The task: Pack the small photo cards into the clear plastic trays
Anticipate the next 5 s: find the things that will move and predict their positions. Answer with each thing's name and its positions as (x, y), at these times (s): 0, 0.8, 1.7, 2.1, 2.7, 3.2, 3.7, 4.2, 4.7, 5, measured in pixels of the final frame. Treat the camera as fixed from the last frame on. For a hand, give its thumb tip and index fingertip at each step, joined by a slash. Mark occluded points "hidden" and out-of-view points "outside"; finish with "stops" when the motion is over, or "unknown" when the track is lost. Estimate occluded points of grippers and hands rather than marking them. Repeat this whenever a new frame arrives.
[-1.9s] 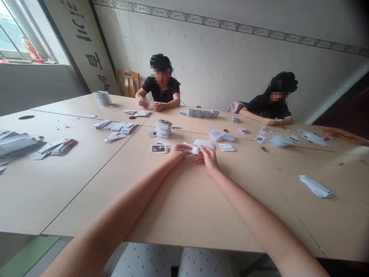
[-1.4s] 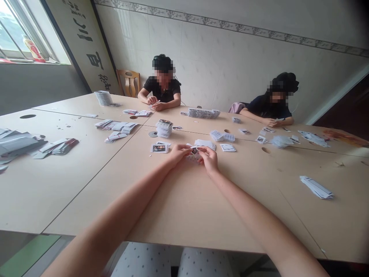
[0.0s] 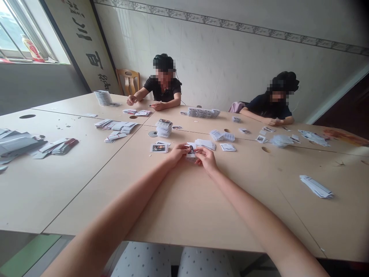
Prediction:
left hand: (192, 150)/(192, 149) (192, 148)/(189, 151) (191, 148)/(188, 149) (189, 151)/(189, 148) (186, 151)/(187, 149) (185, 148)/(185, 149) (190, 147)/(187, 151) (188, 150)/(189, 152) (189, 144)/(189, 151) (189, 145)/(189, 152)
right hand: (195, 153)/(194, 151) (197, 154)/(194, 154) (196, 154)/(193, 154) (196, 154)/(193, 153) (196, 155)/(193, 154) (197, 156)/(193, 154) (196, 151)/(201, 145) (194, 154)/(195, 148) (192, 155)/(192, 153) (192, 155)/(192, 155)

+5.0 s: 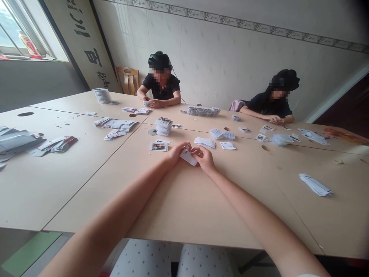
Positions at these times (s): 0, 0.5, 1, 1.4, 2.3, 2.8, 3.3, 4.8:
left hand: (189, 143)/(189, 151) (188, 145)/(189, 151) (188, 147)/(190, 152) (188, 146)/(189, 151) (188, 146)/(188, 152) (188, 146)/(188, 152) (188, 145)/(188, 151) (183, 141)/(183, 145)

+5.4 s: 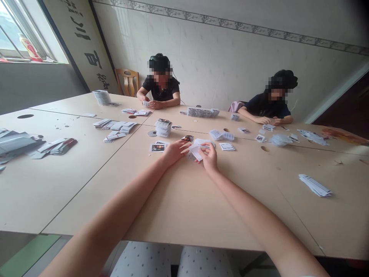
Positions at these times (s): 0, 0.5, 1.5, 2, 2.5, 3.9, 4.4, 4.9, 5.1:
small photo sticker card: (188, 139) (186, 141) (182, 142) (184, 143) (190, 150) (196, 150) (209, 144) (213, 138) (209, 138)
white backing paper: (197, 152) (211, 148) (204, 144) (201, 142) (201, 142) (201, 142) (201, 142) hidden hidden
clear plastic tray: (192, 158) (192, 158) (192, 158) (192, 158) (192, 158) (192, 158) (196, 158) (196, 152) (195, 151)
left hand: (185, 143)/(187, 139) (186, 145)/(185, 141) (187, 143)/(184, 145) (188, 145)/(187, 143) (193, 150)/(194, 139) (191, 148)/(192, 145) (198, 163)/(196, 152) (199, 158)/(195, 145) (199, 159)/(195, 144)
right hand: (199, 149)/(202, 146) (213, 145)/(215, 145) unknown

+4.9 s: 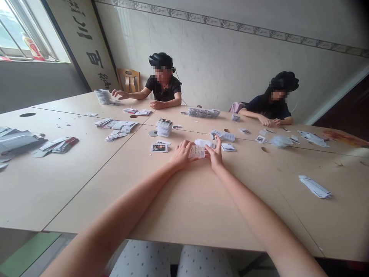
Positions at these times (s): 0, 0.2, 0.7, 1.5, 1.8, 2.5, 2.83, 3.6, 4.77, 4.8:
small photo sticker card: (214, 138) (210, 138) (210, 137) (213, 139) (212, 141) (195, 152) stops
left hand: (200, 158)/(195, 146) (199, 159)/(195, 144) (196, 159)/(194, 145) (198, 152)/(196, 145) (194, 150)/(192, 145) stops
right hand: (207, 144)/(216, 135) (206, 145)/(211, 135) (200, 151)/(212, 135) (202, 149)/(214, 136) (206, 146)/(212, 137) (197, 150)/(197, 151) (199, 150)/(199, 150) stops

